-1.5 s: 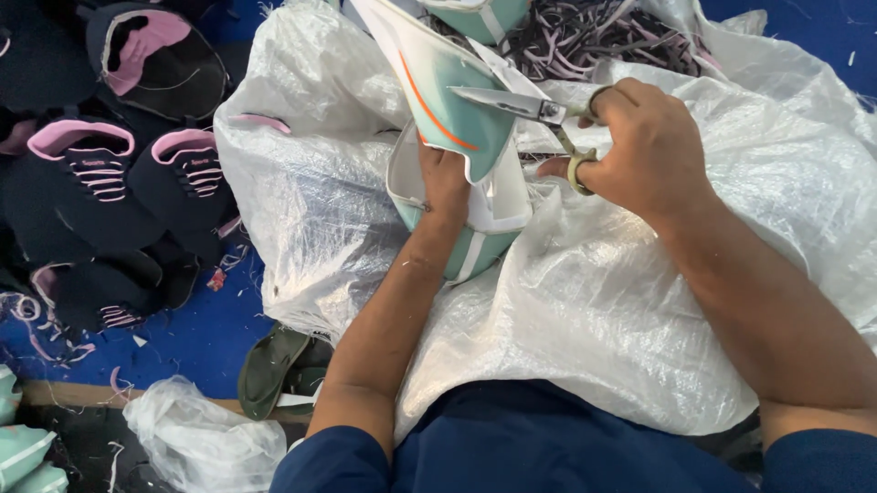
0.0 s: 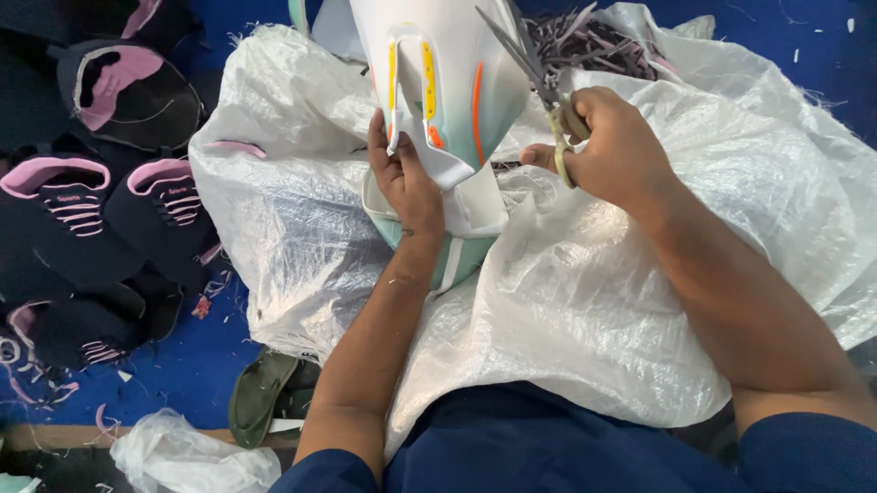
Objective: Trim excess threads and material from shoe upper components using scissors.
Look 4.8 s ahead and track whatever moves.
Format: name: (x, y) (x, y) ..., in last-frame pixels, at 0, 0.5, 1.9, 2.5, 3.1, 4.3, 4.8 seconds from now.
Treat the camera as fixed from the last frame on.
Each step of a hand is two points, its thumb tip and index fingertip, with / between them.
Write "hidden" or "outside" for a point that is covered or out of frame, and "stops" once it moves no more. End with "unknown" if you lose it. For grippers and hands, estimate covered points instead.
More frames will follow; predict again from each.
metal scissors with yellowish handles: (548, 96) (591, 54) (683, 20) (526, 119) (531, 112) (493, 154) (518, 145)
white and mint shoe upper: (441, 75) (437, 71) (445, 17) stops
white and mint shoe upper: (459, 230) (459, 230) (443, 215) (446, 119) (481, 149) (347, 146) (369, 157)
left hand: (401, 137)/(379, 111) (401, 140)/(382, 116) (391, 172)/(364, 145) (370, 159)/(392, 135) (476, 185)/(460, 134) (378, 171)/(365, 148) (388, 212)/(380, 190)
right hand: (519, 163)/(572, 133) (559, 111)/(579, 113) (641, 56)/(635, 90) (524, 164)/(533, 159) (525, 151)/(533, 145) (508, 211)/(537, 174) (512, 188)/(548, 176)

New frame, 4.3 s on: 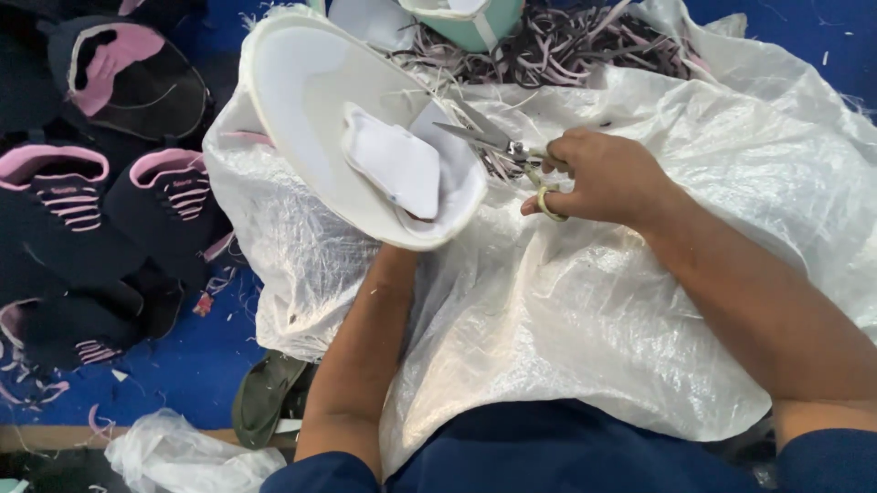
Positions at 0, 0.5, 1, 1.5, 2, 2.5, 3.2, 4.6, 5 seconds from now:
metal scissors with yellowish handles: (517, 151) (543, 143) (532, 143) (531, 134) (531, 144) (542, 117) (529, 144) (532, 142) (555, 139)
white and mint shoe upper: (367, 140) (383, 150) (381, 151) (383, 143) (368, 142) (462, 184) (426, 192) (460, 222) (450, 219)
left hand: (396, 165)/(382, 140) (402, 206)/(393, 183) (400, 214)/(395, 188) (402, 218)/(400, 190) (402, 217)/(404, 188) (404, 219)/(409, 187) (397, 209)/(408, 178) (384, 211)/(413, 176) (382, 211)/(415, 176)
right hand: (530, 211)/(560, 172) (535, 186)/(572, 175) (540, 188)/(575, 171) (539, 192)/(575, 164) (535, 193)/(572, 181) (533, 164)/(572, 160) (543, 190)/(575, 160) (559, 187)/(559, 163) (542, 173)/(569, 165)

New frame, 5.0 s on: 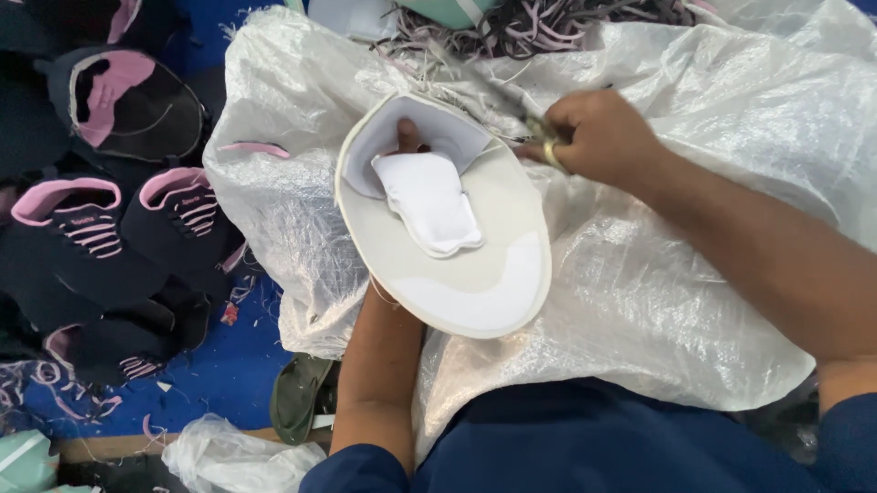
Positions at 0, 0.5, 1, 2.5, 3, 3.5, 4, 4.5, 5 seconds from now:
metal scissors with yellowish handles: (532, 123) (520, 132) (510, 138) (606, 43) (585, 58) (500, 145) (509, 135) (517, 122) (511, 143)
white and mint shoe upper: (443, 216) (418, 219) (372, 229) (497, 144) (455, 89) (395, 105) (398, 106) (395, 105) (407, 111)
left hand: (369, 220)/(399, 179) (364, 218)/(400, 178) (363, 216)/(404, 176) (344, 153)/(427, 108) (355, 155)/(435, 111) (398, 142)/(402, 124) (415, 143)/(392, 123) (408, 138)/(386, 118) (411, 134)/(392, 122)
right hand: (523, 161)/(551, 148) (521, 174)/(558, 156) (524, 186)/(560, 157) (563, 78)/(602, 29) (556, 93)/(571, 86) (521, 199)/(552, 151) (516, 188)/(559, 152) (523, 183)/(569, 141) (550, 170)/(562, 143)

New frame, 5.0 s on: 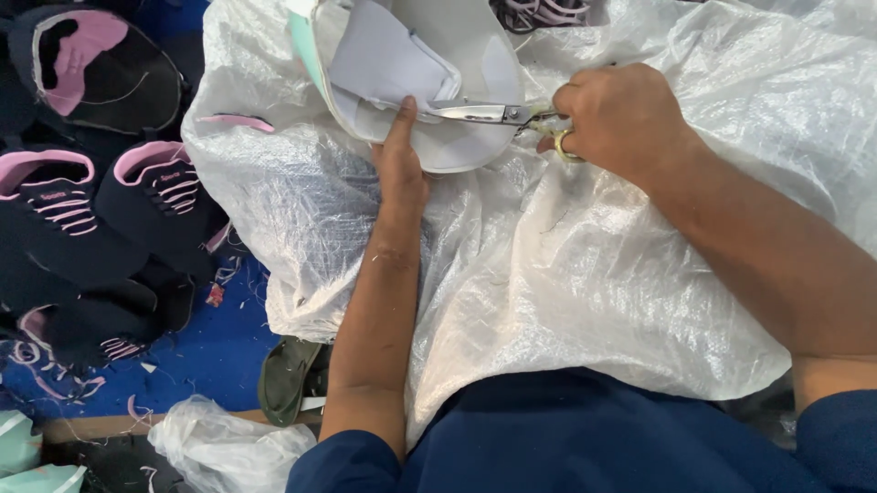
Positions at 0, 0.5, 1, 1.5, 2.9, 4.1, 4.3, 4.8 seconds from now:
metal scissors with yellowish handles: (518, 115) (535, 104) (551, 105) (564, 57) (548, 113) (548, 69) (547, 74) (555, 68)
white and mint shoe upper: (408, 78) (429, 82) (475, 101) (457, 88) (358, 70) (415, 79) stops
left hand: (411, 103)/(391, 90) (414, 98)/(397, 82) (443, 109)/(441, 92) (431, 101)/(422, 90) (376, 140)/(375, 129) (394, 90)/(382, 75) stops
right hand: (558, 145)/(572, 116) (573, 131)/(587, 100) (610, 94)/(604, 86) (595, 89)/(619, 76) (598, 121)/(607, 105) (611, 81)/(607, 63) (610, 81)/(606, 64) (619, 77)/(615, 59)

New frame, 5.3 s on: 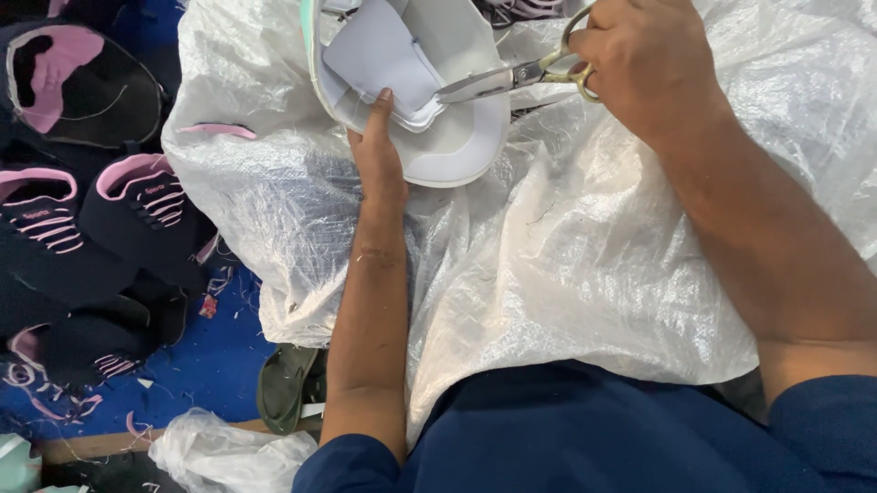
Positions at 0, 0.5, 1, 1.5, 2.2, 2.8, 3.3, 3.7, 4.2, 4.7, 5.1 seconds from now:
metal scissors with yellowish handles: (526, 74) (528, 60) (514, 102) (523, 96) (530, 77) (491, 130) (490, 109) (591, 31) (623, 25) (656, 27) (634, 36)
white and mint shoe upper: (408, 82) (407, 83) (411, 84) (371, 75) (486, 76) (383, 68) (475, 75) (401, 49) (500, 66) (536, 49) (502, 57)
left hand: (385, 95)/(372, 79) (386, 95)/(375, 80) (383, 94)/(373, 81) (345, 107)/(355, 81) (467, 127)/(476, 101) (361, 117)/(370, 91) (442, 127)/(460, 105) (399, 102)/(408, 82) (487, 145)/(481, 133) (432, 99)/(456, 97) (502, 150)/(509, 156)
right hand: (592, 71)/(579, 51) (573, 84)/(583, 61) (545, 141)/(566, 90) (556, 125)/(572, 79) (507, 125)/(538, 88) (523, 159)/(537, 139) (524, 131)/(529, 112) (554, 62)/(593, 41) (580, 28)/(593, 32) outside (592, 7)/(604, 29)

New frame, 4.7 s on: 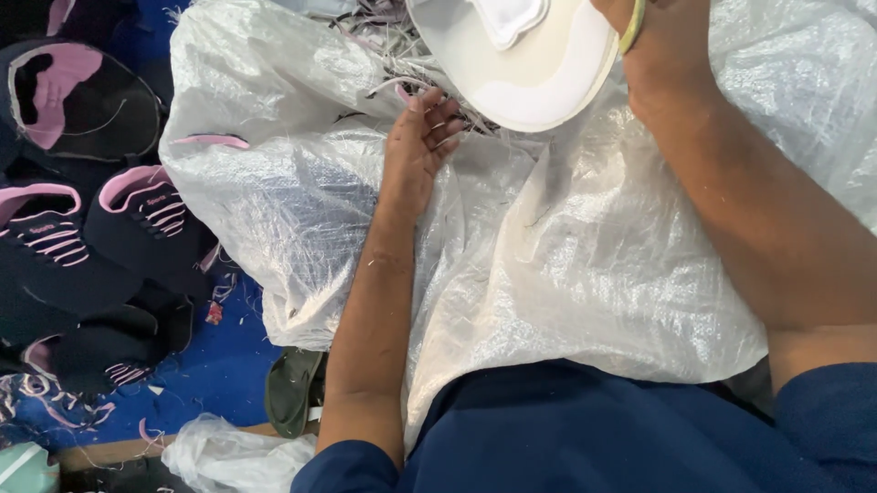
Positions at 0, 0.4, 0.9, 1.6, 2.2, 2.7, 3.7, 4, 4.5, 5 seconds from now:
metal scissors with yellowish handles: (633, 22) (610, 32) (614, 33) (619, 33) (480, 90) (457, 97) (490, 43) (516, 59) (474, 105) (476, 97)
white and mint shoe upper: (514, 48) (480, 58) (489, 55) (500, 52) (370, 121) (405, 81) (347, 66) (345, 72) (369, 72) (367, 69)
left hand: (415, 101)/(439, 98) (487, 149)/(495, 155) (433, 110)/(472, 109) (446, 112)/(470, 107) (416, 152)/(447, 108) (424, 122)/(439, 111) (384, 130)/(377, 92) (379, 126)/(368, 89) (395, 122)/(396, 96) (403, 123)/(405, 102)
right hand: outside (567, 4)/(581, 25) unknown

